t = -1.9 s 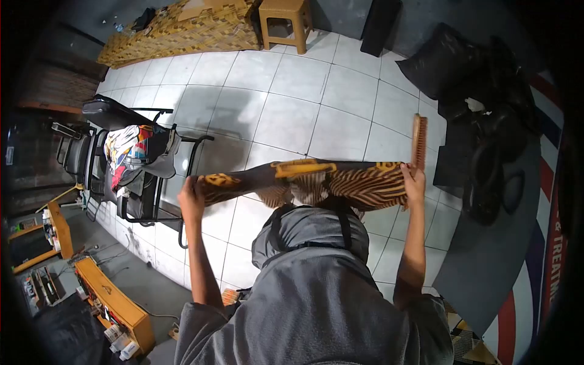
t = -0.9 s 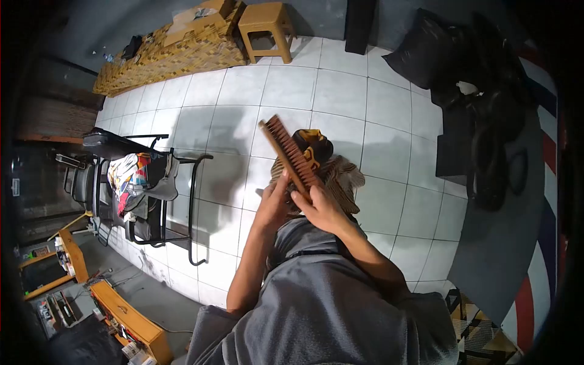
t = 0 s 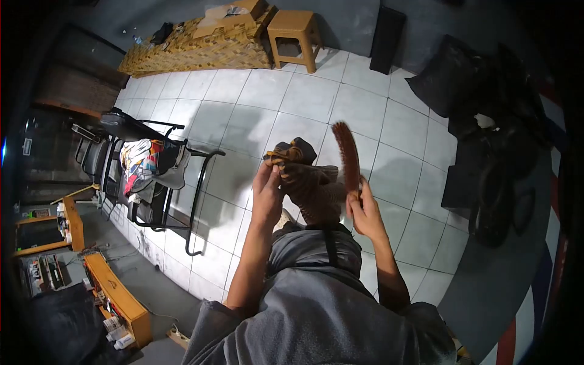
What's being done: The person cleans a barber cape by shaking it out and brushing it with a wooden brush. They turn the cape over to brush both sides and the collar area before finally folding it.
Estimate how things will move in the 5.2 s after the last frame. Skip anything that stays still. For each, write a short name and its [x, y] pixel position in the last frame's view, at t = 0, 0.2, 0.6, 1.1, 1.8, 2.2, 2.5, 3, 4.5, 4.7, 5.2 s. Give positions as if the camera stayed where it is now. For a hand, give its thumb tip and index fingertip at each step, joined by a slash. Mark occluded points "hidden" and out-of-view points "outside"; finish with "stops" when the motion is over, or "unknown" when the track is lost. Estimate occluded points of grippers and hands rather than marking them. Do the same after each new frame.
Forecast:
black and gold patterned barber cape: [308, 178] [312, 173] [295, 156] [313, 150] [346, 176] [307, 192] [286, 206] [194, 248] [144, 287] [132, 285] [175, 253]
wooden brush: [349, 164] [363, 133] [336, 207] [333, 141] [385, 137] [361, 207] [361, 180] [311, 207] [161, 215] [175, 207] [236, 179]
left hand: [278, 166]/[285, 163] [288, 154]/[293, 148] [242, 119]/[248, 108] [301, 138]/[298, 130] [313, 144]/[327, 135] [236, 139]/[260, 136] [221, 155]/[240, 152] [143, 198]/[154, 191] [120, 257]/[129, 256] [95, 252]/[99, 248] [139, 217]/[148, 213]
right hand: [352, 194]/[354, 178] [355, 187]/[357, 162] [356, 225]/[352, 214] [355, 183]/[351, 185] [391, 181]/[381, 173] [362, 218]/[360, 215] [366, 193]/[362, 190] [312, 218]/[310, 214] [208, 244]/[211, 244] [286, 241]/[288, 235] [252, 218]/[246, 203]

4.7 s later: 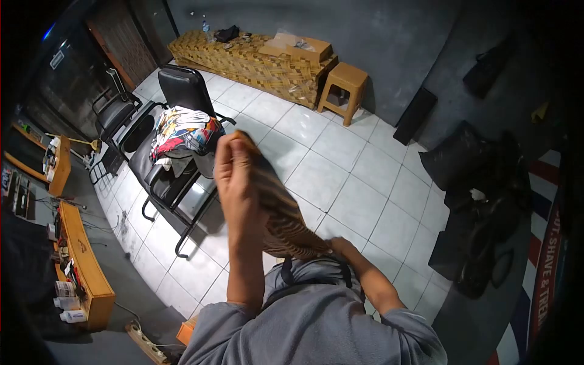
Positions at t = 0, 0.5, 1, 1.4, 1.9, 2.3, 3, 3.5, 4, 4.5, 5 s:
black and gold patterned barber cape: [278, 208] [349, 187] [352, 173] [372, 191] [367, 178] [377, 190] [371, 196] [372, 185] [381, 189] [363, 182] [372, 195]
wooden brush: [277, 172] [365, 163] [350, 243] [383, 169] [361, 248] [384, 166] [366, 201] [376, 188] [390, 169] [362, 247] [359, 176]
left hand: [236, 141]/[249, 140] [326, 140]/[333, 143] [298, 117]/[303, 111] [362, 148]/[360, 154] [331, 127]/[337, 128] [368, 151]/[372, 150] [358, 159]/[354, 144] [345, 142]/[337, 121] [371, 173]/[363, 151] [334, 141]/[308, 119] [366, 162]/[356, 138]
right hand: [328, 251]/[329, 247] [373, 195]/[362, 186] [357, 253]/[359, 249] [390, 198]/[385, 187] [367, 256]/[369, 253] [393, 201]/[386, 187] [377, 220]/[374, 214] [352, 249]/[346, 240] [397, 203]/[392, 187] [372, 254]/[368, 249] [372, 212]/[364, 199]

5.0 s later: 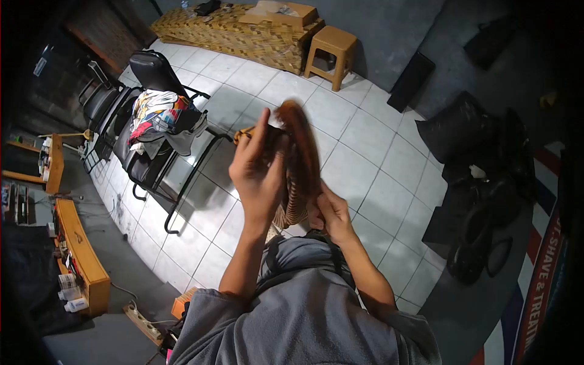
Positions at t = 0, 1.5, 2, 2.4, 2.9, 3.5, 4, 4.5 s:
black and gold patterned barber cape: [292, 184] [300, 176] [283, 169] [297, 176] [294, 164] [298, 181] [317, 154] [317, 188]
wooden brush: [304, 153] [334, 156] [334, 224] [340, 182] [316, 151] [334, 225] [340, 214] [347, 201]
left hand: [285, 142]/[266, 113] [273, 137]/[281, 124] [223, 129]/[230, 107] [261, 125]/[262, 115] [275, 126]/[278, 117] [292, 126]/[287, 111] [334, 141]/[333, 123] [310, 143]/[310, 125]
right hand: [318, 197]/[311, 180] [343, 190]/[342, 176] [338, 233]/[340, 229] [350, 203]/[346, 198] [327, 187]/[317, 188] [336, 230]/[340, 234] [319, 200]/[316, 192] [351, 209]/[344, 219]

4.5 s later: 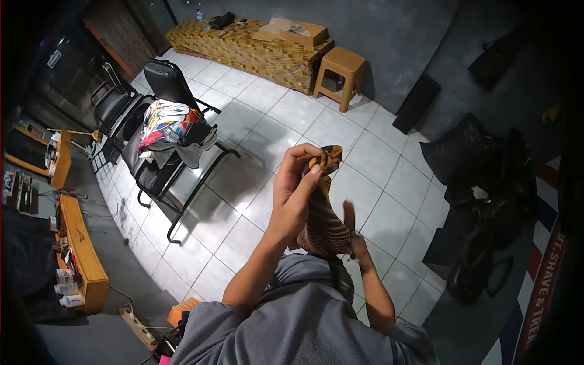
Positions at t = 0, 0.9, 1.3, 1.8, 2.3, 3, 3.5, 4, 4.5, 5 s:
black and gold patterned barber cape: [322, 210] [328, 206] [333, 199] [302, 204] [296, 210] [321, 201] [323, 183] [316, 170] [319, 193] [323, 187]
wooden brush: [349, 222] [354, 216] [377, 160] [393, 160] [312, 179] [351, 180] [343, 249] [332, 178] [346, 228] [323, 214]
left hand: [318, 168]/[319, 152] [316, 195]/[315, 183] [331, 218]/[338, 204] [263, 191]/[263, 183] [282, 200]/[297, 212] [315, 184]/[319, 186] [265, 153]/[279, 132] [329, 177]/[328, 172] [302, 150]/[307, 150] [309, 154]/[319, 150]
right hand: [353, 230]/[346, 240] [358, 222]/[347, 232] [351, 186]/[355, 176] [358, 189]/[365, 191] [314, 212]/[319, 207] [359, 211]/[347, 229] [342, 255]/[345, 260] [334, 215]/[322, 221] [349, 240]/[350, 248] [321, 223]/[320, 217]

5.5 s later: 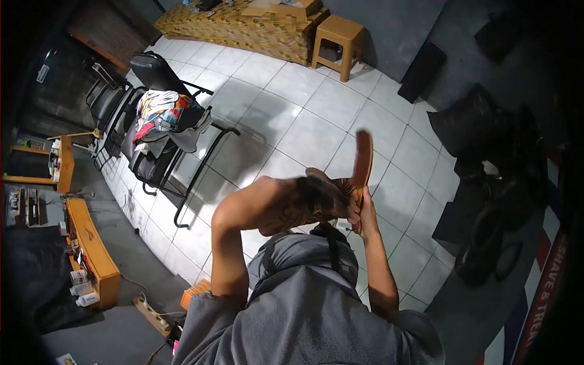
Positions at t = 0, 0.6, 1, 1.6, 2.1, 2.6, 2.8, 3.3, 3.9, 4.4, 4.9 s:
black and gold patterned barber cape: [308, 201] [279, 188] [294, 222] [254, 200] [265, 197] [248, 205] [268, 221] [191, 230] [224, 207] [204, 218] [198, 205]
wooden brush: [362, 164] [344, 213] [327, 163] [347, 205] [337, 199] [326, 193] [308, 154] [329, 223] [326, 200] [322, 178] hidden
left hand: [293, 206]/[300, 191] [237, 160]/[245, 134] [298, 175]/[301, 170] [202, 163]/[207, 148] [251, 146]/[254, 131] [221, 159]/[230, 168] [267, 166]/[278, 171] [125, 178]/[129, 156] [201, 161]/[214, 167] [170, 164]/[181, 169] [159, 165]/[166, 149]
right hand: [368, 186]/[353, 199] [344, 222]/[348, 216] [344, 190]/[333, 201] [348, 214]/[353, 218] [301, 207]/[304, 204] [334, 201]/[335, 214] [313, 196]/[301, 211] [333, 229]/[339, 227] [278, 228]/[280, 213] [333, 194]/[331, 208] [295, 217]/[303, 224]

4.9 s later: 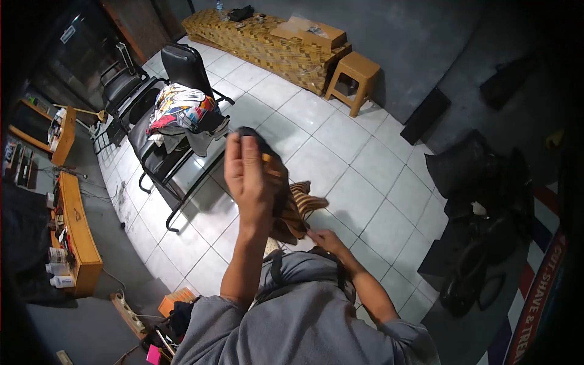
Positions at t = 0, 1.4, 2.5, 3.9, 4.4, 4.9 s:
black and gold patterned barber cape: [281, 192] [320, 207] [322, 203] [325, 170] [338, 189] [308, 187]
wooden brush: hidden [341, 185] [350, 166] [335, 245] [355, 161] [336, 242]
left hand: [250, 143]/[257, 131] [311, 164]/[316, 155] [310, 184]/[321, 160] [295, 132]/[304, 118] [334, 160]/[333, 151] [268, 135]/[266, 121]
right hand: [309, 233]/[314, 241] [356, 209]/[348, 221] [365, 206]/[357, 224] [344, 252]/[345, 253] [353, 207]/[335, 211] [347, 252]/[349, 253]

